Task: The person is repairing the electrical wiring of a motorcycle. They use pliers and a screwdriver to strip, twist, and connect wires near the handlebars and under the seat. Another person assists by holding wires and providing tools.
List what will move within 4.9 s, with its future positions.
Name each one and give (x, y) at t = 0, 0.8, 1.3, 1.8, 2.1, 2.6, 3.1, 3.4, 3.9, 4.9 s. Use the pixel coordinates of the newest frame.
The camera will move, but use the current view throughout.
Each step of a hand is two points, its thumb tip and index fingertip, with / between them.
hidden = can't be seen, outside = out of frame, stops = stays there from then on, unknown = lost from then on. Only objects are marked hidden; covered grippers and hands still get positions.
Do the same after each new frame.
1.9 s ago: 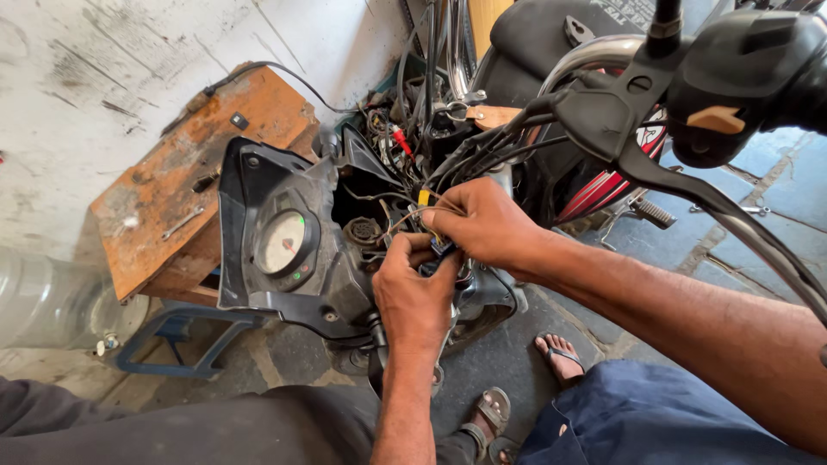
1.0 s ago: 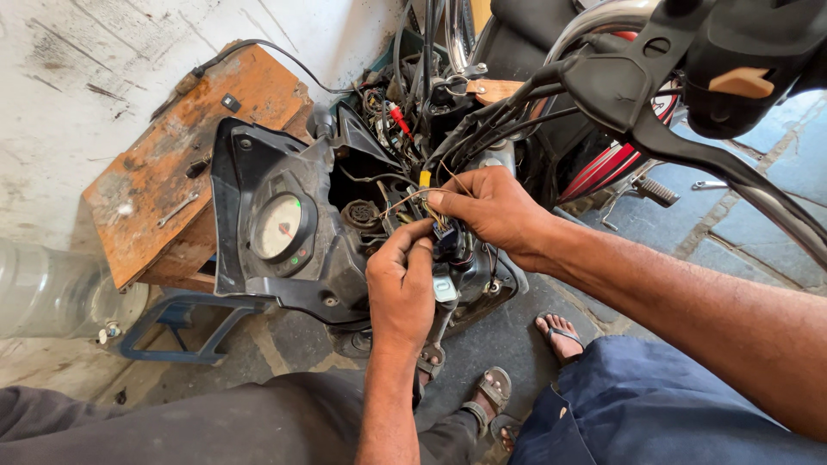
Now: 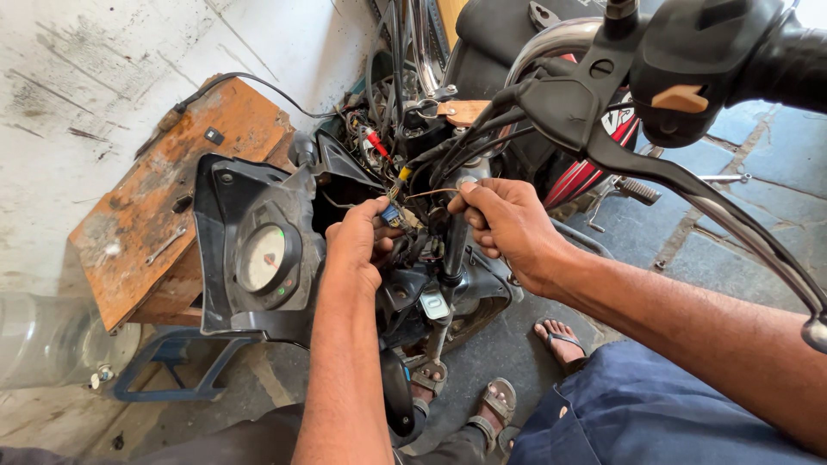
blue connector with yellow-taped wires: (390, 213) (410, 239) (410, 240) (426, 251) (422, 245) (392, 242) (397, 247) (398, 246) (397, 251) (396, 261)
thin brown wire piece: (446, 191) (452, 212) (446, 202) (427, 199) (414, 204) (404, 204) (431, 200) (432, 202) hidden hidden
left hand: (380, 199)/(388, 214) (417, 241)/(400, 238) (416, 239)/(401, 236) (405, 240)/(418, 243) (423, 245)/(421, 239) (408, 246)/(382, 216) (412, 254)/(369, 211) (413, 255)/(367, 205) (536, 146)/(437, 74) (546, 437)/(547, 415)
right hand: (465, 184)/(457, 213) (473, 211)/(458, 206) (491, 194)/(475, 228) (432, 201)/(426, 213) (415, 214)/(416, 218) (407, 208)/(403, 217) (431, 175)/(396, 209) (432, 186)/(396, 211) (558, 244)/(542, 297) (563, 358)/(497, 432)

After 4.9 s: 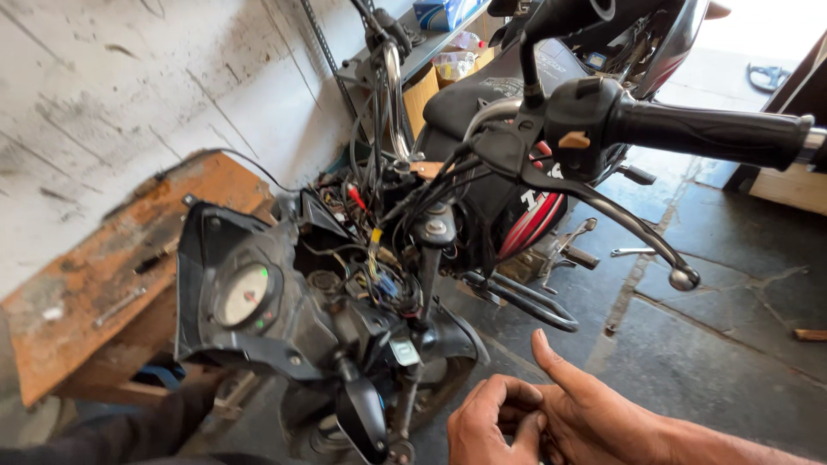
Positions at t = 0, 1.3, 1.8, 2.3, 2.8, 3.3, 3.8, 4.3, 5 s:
thin brown wire piece: hidden (729, 336) (759, 368) (716, 375) (649, 370) (634, 385) (628, 382) (538, 282) (513, 266)
chrome motorcycle handlebar with black grips: (429, 168) (429, 168) (467, 186) (470, 190) (392, 185) stops
green and multicolored wire bundle: hidden (492, 249) (492, 249) (492, 249) (492, 249) (475, 255) (507, 246) (495, 249) (468, 258)
left hand: (530, 420)/(528, 398) (727, 247)/(767, 205) (700, 176)/(724, 185) (615, 225)/(626, 219) (480, 273)/(472, 275) (476, 272)/(470, 272) (511, 256)/(493, 237) (499, 246)/(488, 246) (475, 275)/(483, 284)
right hand: (534, 335)/(487, 410) (736, 342)/(739, 357) (768, 371)/(772, 386) (724, 376)/(726, 391) (654, 376)/(654, 389) (643, 391)/(642, 400) (636, 385)/(635, 394) (521, 284)/(512, 294) (485, 271)/(482, 279)

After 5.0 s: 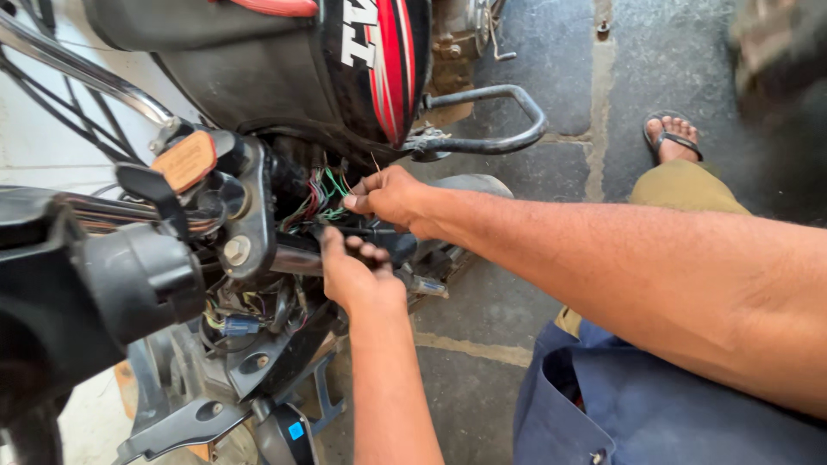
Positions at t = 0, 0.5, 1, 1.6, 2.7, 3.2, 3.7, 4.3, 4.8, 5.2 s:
thin brown wire piece: (376, 165) (371, 169) hidden hidden (584, 62) outside outside outside outside outside
green and multicolored wire bundle: (323, 196) (323, 198) (313, 200) (298, 189) (275, 187) (275, 187) hidden hidden hidden hidden
left hand: (327, 233)/(342, 237) (310, 225)/(329, 217) (293, 198)/(301, 194) (277, 208)/(304, 204) (564, 98)/(569, 96) outside outside outside outside outside
right hand: (348, 201)/(353, 209) (352, 207)/(358, 213) (361, 152)/(383, 198) (327, 164)/(350, 186) (614, 12)/(579, 67) outside outside outside outside outside

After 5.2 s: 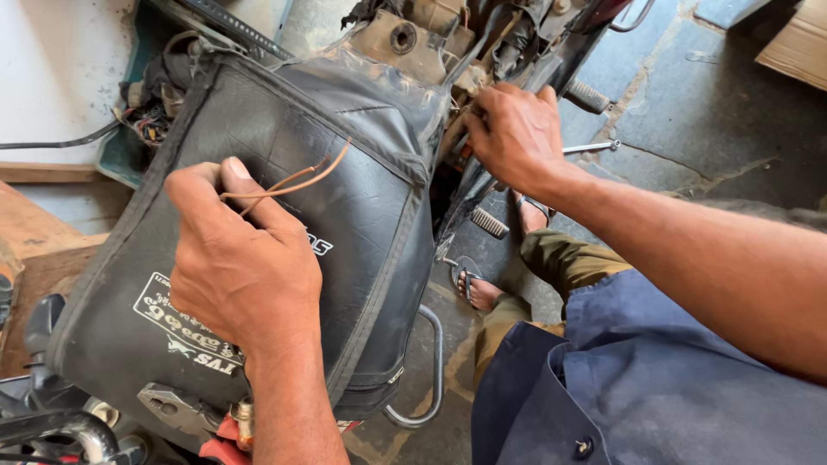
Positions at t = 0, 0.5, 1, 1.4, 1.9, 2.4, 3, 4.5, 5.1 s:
thin brown wire piece: (284, 190) (279, 193) (275, 196) (274, 201) (268, 205) (196, 213) (200, 361) (68, 337) (70, 329)
left hand: (230, 165)/(220, 184) (224, 170)/(218, 191) (217, 172)/(212, 193) (215, 177)/(210, 197) (212, 176)/(209, 197) (143, 196)/(200, 218) outside (152, 455)/(105, 417) outside/(144, 383)
right hand: (467, 116)/(477, 116) (472, 126)/(490, 129) (487, 135)/(486, 124) (474, 135)/(485, 128) (478, 133)/(481, 124) (395, 324)/(338, 208) (342, 382)/(311, 377) (129, 288)/(132, 274) (128, 285)/(123, 277)

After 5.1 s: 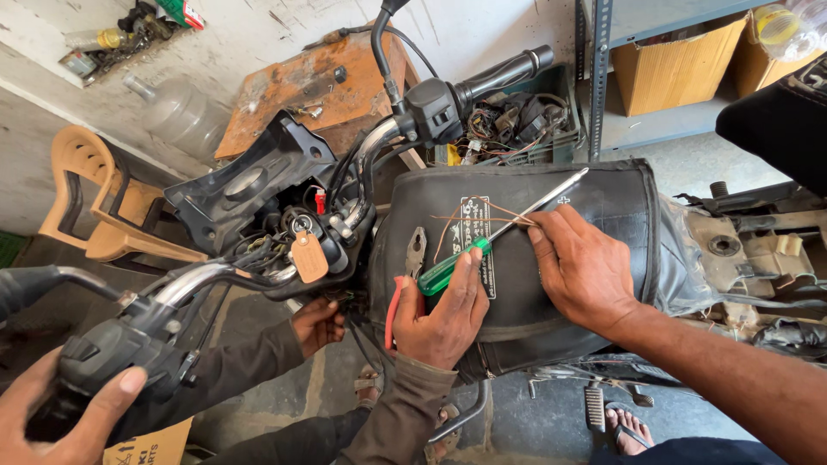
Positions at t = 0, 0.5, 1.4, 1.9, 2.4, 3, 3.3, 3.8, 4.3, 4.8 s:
thin brown wire piece: (488, 212) (482, 214) (483, 216) (482, 215) (484, 217) (488, 222) (481, 224) (478, 220) (465, 222) (475, 224)
left hand: (392, 273)/(459, 253) (403, 272)/(455, 249) (418, 279)/(455, 252) (403, 276)/(455, 255) (438, 288)/(454, 259) (445, 287)/(452, 260) (426, 282)/(450, 255) (421, 279)/(449, 253) (419, 283)/(456, 266) (355, 296)/(340, 297)
right hand: (533, 231)/(526, 222) (530, 230)/(527, 222) (531, 230)/(526, 221) (533, 231)/(529, 222) (534, 232)/(531, 224) (534, 235)/(529, 227) (529, 235)/(527, 227) (524, 233)/(520, 225) (512, 234)/(510, 228) (519, 235)/(516, 229)

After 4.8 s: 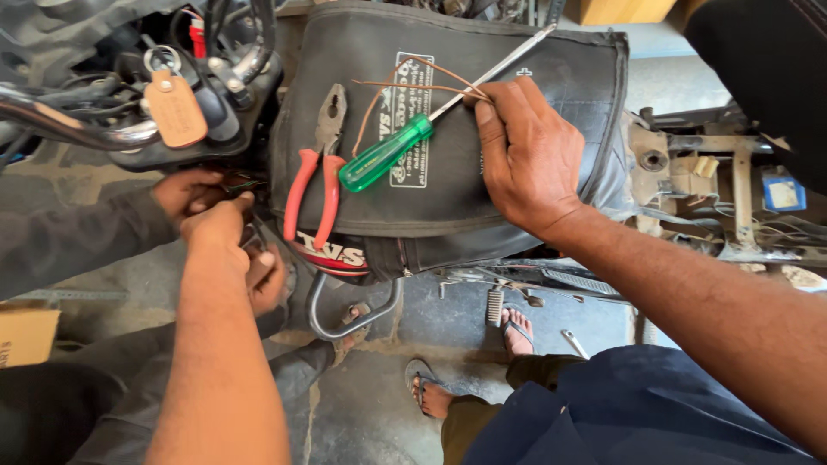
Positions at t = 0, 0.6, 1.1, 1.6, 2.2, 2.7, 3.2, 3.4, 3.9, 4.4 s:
thin brown wire piece: (420, 80) (403, 85) (369, 95) (394, 83) (403, 83) (393, 70) (395, 66) stops
green and multicolored wire bundle: (242, 185) (228, 188) (224, 178) (226, 171) (219, 177) (219, 173) (218, 172) (216, 171) (216, 166) (223, 168)
left hand: (251, 196)/(229, 196) (245, 192)/(238, 190) (249, 195)/(242, 190) (250, 187)/(236, 179) (235, 174)/(249, 187) (246, 185)/(242, 178) (244, 184)/(239, 183) (243, 184)/(237, 185) (243, 171)/(236, 165) (244, 177)/(231, 175)
right hand: (480, 101)/(475, 95) (476, 105)/(466, 110) (470, 101)/(457, 100) (469, 102)/(457, 105) (469, 99)/(456, 99) (464, 92)/(453, 95) (468, 89)/(459, 94) (462, 85)/(456, 94) stops

